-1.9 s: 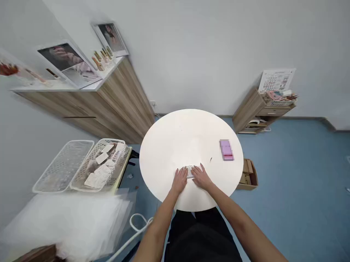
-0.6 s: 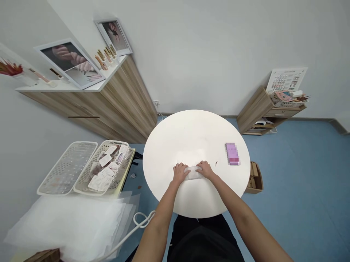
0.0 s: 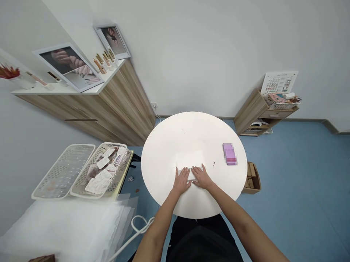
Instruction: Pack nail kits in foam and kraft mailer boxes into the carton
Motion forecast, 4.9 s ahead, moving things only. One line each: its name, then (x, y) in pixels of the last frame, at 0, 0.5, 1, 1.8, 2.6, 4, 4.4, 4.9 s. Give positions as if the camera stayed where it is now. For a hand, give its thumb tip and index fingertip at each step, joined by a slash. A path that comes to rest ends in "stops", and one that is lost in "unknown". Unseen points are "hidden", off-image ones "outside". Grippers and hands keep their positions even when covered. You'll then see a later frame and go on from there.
nail kit wrapped in white foam: (191, 172) (191, 176) (190, 167) (191, 166) (185, 168) (191, 162) (192, 160) (190, 152)
left hand: (190, 180)/(192, 170) (191, 184)/(191, 176) (186, 165)/(186, 167) (181, 170)/(175, 165) (177, 177)/(173, 173) (190, 173)/(195, 166) (192, 167)/(193, 161) (194, 165)/(194, 155)
right hand: (193, 181)/(190, 171) (197, 183)/(191, 175) (194, 166)/(192, 163) (202, 167)/(207, 166) (192, 177)/(190, 168) (198, 173)/(192, 167) (195, 165)/(192, 163) (194, 149)/(195, 154)

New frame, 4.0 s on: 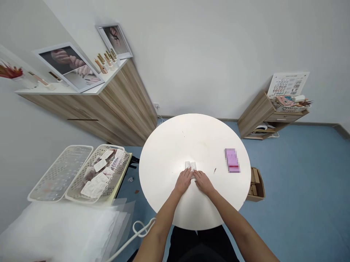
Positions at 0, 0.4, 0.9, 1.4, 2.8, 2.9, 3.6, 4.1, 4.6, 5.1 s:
nail kit wrapped in white foam: (191, 167) (191, 166) (191, 158) stops
kraft mailer box with white label: hidden hidden hidden hidden outside outside outside outside outside (162, 189)
left hand: (189, 179)/(195, 172) (191, 174)/(193, 167) (194, 171)/(194, 160) (196, 168)/(196, 159) outside outside outside unknown
right hand: (198, 180)/(191, 172) (195, 171)/(191, 168) (194, 153)/(195, 158) (198, 154)/(197, 154) outside outside outside outside outside (174, 201)/(169, 200)

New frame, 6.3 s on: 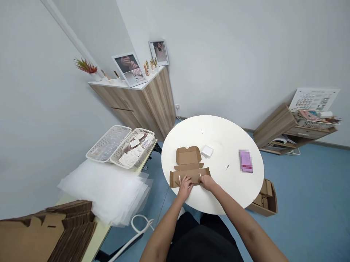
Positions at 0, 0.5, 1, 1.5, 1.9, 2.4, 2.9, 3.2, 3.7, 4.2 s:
left hand: (191, 185)/(193, 185) (192, 185)/(194, 186) (193, 182)/(194, 175) (194, 186)/(191, 167) (194, 185)/(190, 167) (194, 186)/(189, 167) (196, 186)/(188, 166) (194, 186)/(188, 166) (192, 187)/(187, 167) (174, 185)/(175, 173)
right hand: (201, 183)/(200, 185) (198, 160)/(200, 159) (198, 163)/(197, 163) (209, 168)/(207, 162) (207, 181)/(205, 173) (199, 174)/(201, 178) (198, 175)/(200, 177) (200, 175)/(200, 176) (193, 187)/(188, 167) (194, 189)/(189, 166)

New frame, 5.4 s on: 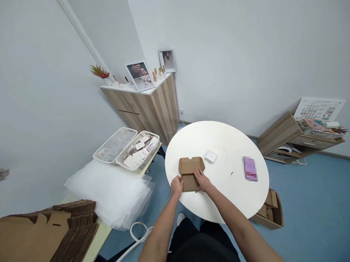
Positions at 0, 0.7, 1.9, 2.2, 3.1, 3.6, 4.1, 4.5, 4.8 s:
nail kit wrapped in white foam: (211, 156) (211, 156) (208, 157) (197, 164) (189, 174) stops
kraft mailer box with white label: (191, 175) (190, 171) (189, 164) (188, 165) (190, 164) (191, 164) (191, 164) (192, 166) (193, 170)
left hand: (181, 181)/(182, 181) (195, 186)/(191, 171) (194, 179)/(187, 164) (187, 180)/(181, 168) (184, 186)/(183, 172) (180, 168)/(174, 160) (181, 154)/(176, 148) (180, 160)/(182, 154) (182, 166)/(183, 162)
right hand: (196, 194)/(193, 171) (195, 189)/(191, 169) (208, 157)/(210, 155) (200, 164)/(200, 161) (191, 173)/(193, 170) (201, 158)/(202, 159) (199, 150)/(200, 149) (201, 155)/(200, 153) (203, 160)/(202, 159)

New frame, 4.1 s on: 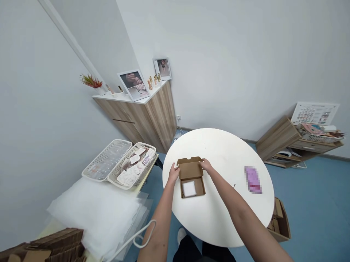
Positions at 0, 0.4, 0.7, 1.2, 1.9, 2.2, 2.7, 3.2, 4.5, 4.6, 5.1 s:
kraft mailer box with white label: (191, 178) (192, 180) (194, 186) (194, 189) (195, 195) stops
left hand: (181, 167)/(175, 160) (180, 175)/(181, 168) (181, 182)/(183, 177) (183, 202)/(185, 188) (186, 212)/(185, 196) (187, 210)/(183, 196) (184, 197)/(184, 193) unknown
right hand: (199, 162)/(200, 160) (201, 168)/(200, 165) (204, 174)/(203, 172) (210, 193)/(204, 183) (210, 205)/(206, 191) (208, 206)/(206, 190) (209, 189)/(206, 194) (209, 189)/(206, 186) (210, 192)/(207, 186) stops

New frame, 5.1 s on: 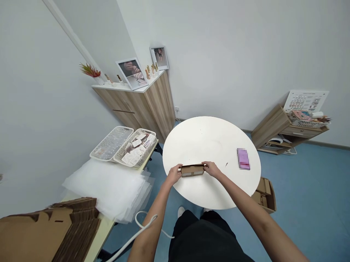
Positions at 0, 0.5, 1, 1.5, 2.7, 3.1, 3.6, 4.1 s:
kraft mailer box with white label: (192, 170) (192, 170) (191, 171) (191, 171) (191, 171) (233, 177) (304, 211) (288, 204)
left hand: (181, 174)/(183, 166) (181, 172)/(182, 163) (180, 169)/(182, 166) (182, 172)/(182, 165) (184, 173)/(183, 165) (222, 173)/(221, 172) (292, 206)/(282, 196) (268, 201)/(266, 197)

